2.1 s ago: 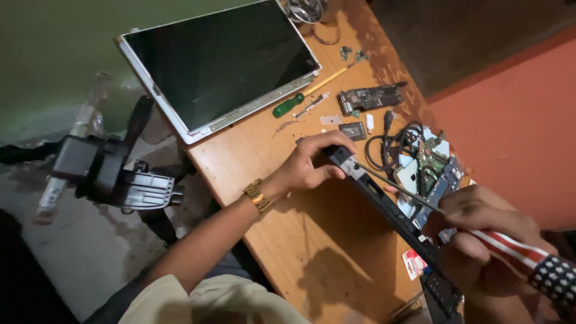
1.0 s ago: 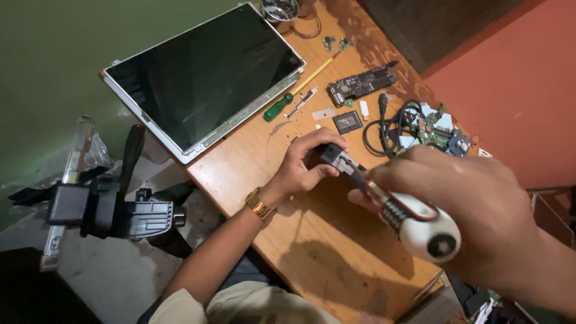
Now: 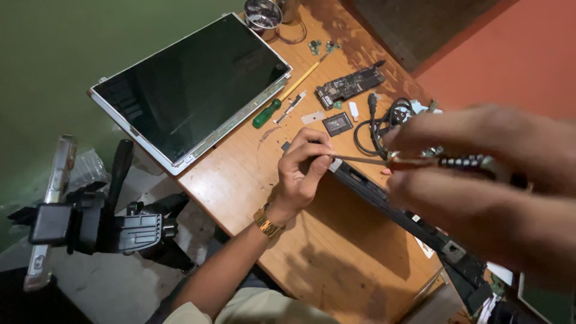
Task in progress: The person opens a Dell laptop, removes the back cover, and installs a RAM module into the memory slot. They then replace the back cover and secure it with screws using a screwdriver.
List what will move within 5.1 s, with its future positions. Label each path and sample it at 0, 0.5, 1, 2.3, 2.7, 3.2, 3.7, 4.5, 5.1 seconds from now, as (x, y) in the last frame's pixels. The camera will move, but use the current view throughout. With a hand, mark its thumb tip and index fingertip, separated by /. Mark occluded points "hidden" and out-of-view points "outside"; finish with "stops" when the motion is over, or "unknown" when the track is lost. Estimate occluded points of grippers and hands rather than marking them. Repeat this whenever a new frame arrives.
black Dell laptop: (392, 212) (391, 214) (364, 191) (381, 199) (381, 196) (400, 209) stops
screwdriver with American flag handle: (405, 162) (398, 178) (377, 195) (364, 197) (381, 208) (404, 236) (395, 247) (399, 246) (402, 233)
left hand: (330, 157)/(332, 154) (329, 176)/(325, 150) (343, 179)/(335, 156) (344, 181)/(325, 155) (346, 182)/(325, 155) (345, 181)/(326, 155) (345, 180)/(326, 155) (347, 184)/(327, 156) (349, 187)/(327, 159)
right hand: (404, 193)/(394, 168) (421, 223)/(421, 164) (412, 303)/(397, 208) (421, 247)/(429, 230) (411, 248)/(388, 236) (422, 305)/(424, 279) (419, 302)/(429, 276) (420, 298)/(432, 273) (419, 284)/(437, 258)

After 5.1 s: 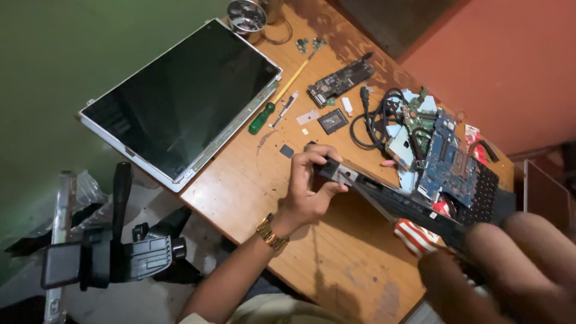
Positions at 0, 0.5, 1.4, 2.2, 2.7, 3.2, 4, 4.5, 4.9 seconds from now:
screwdriver with American flag handle: (405, 229) (403, 226) (403, 236) (397, 229) (404, 225) (399, 221) (397, 222) (395, 215) (400, 209)
left hand: (348, 186)/(323, 162) (344, 181)/(326, 145) (347, 181)/(340, 155) (353, 187)/(342, 155) (352, 186)/(342, 156) (353, 187)/(341, 156) (349, 187)/(339, 157) (349, 184)/(339, 155) (349, 188)/(341, 159)
right hand: (427, 279)/(441, 252) (431, 280)/(438, 261) (431, 282)/(438, 262) (429, 277)/(435, 258) (429, 275)/(433, 258) (422, 275)/(426, 256) (427, 278)/(439, 263) (424, 248)/(439, 247) (427, 251)/(436, 239)

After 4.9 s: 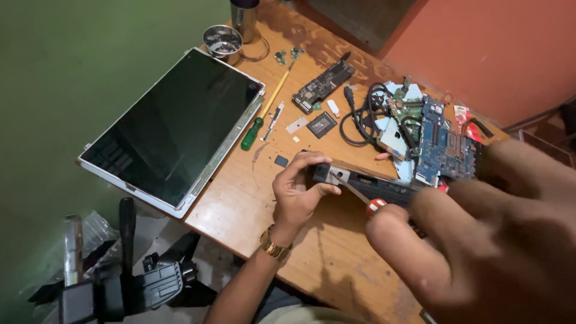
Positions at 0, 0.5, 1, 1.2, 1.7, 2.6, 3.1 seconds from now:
black Dell laptop: (394, 191) (386, 190) (372, 225) stops
screwdriver with American flag handle: (375, 207) (431, 214) (491, 245) (483, 263) (493, 274) (487, 268) (483, 263)
left hand: (338, 188)/(325, 160) (339, 196)/(324, 168) (316, 265)/(319, 258) (304, 263)/(309, 255) (308, 263)/(314, 252) (330, 146)/(327, 147) (339, 146)/(335, 144)
right hand: (406, 245)/(412, 233) (467, 258)/(475, 245) (521, 261)/(516, 254) (529, 277)/(519, 270) (534, 289)/(517, 288) (523, 286)/(511, 283) (519, 278)/(506, 276)

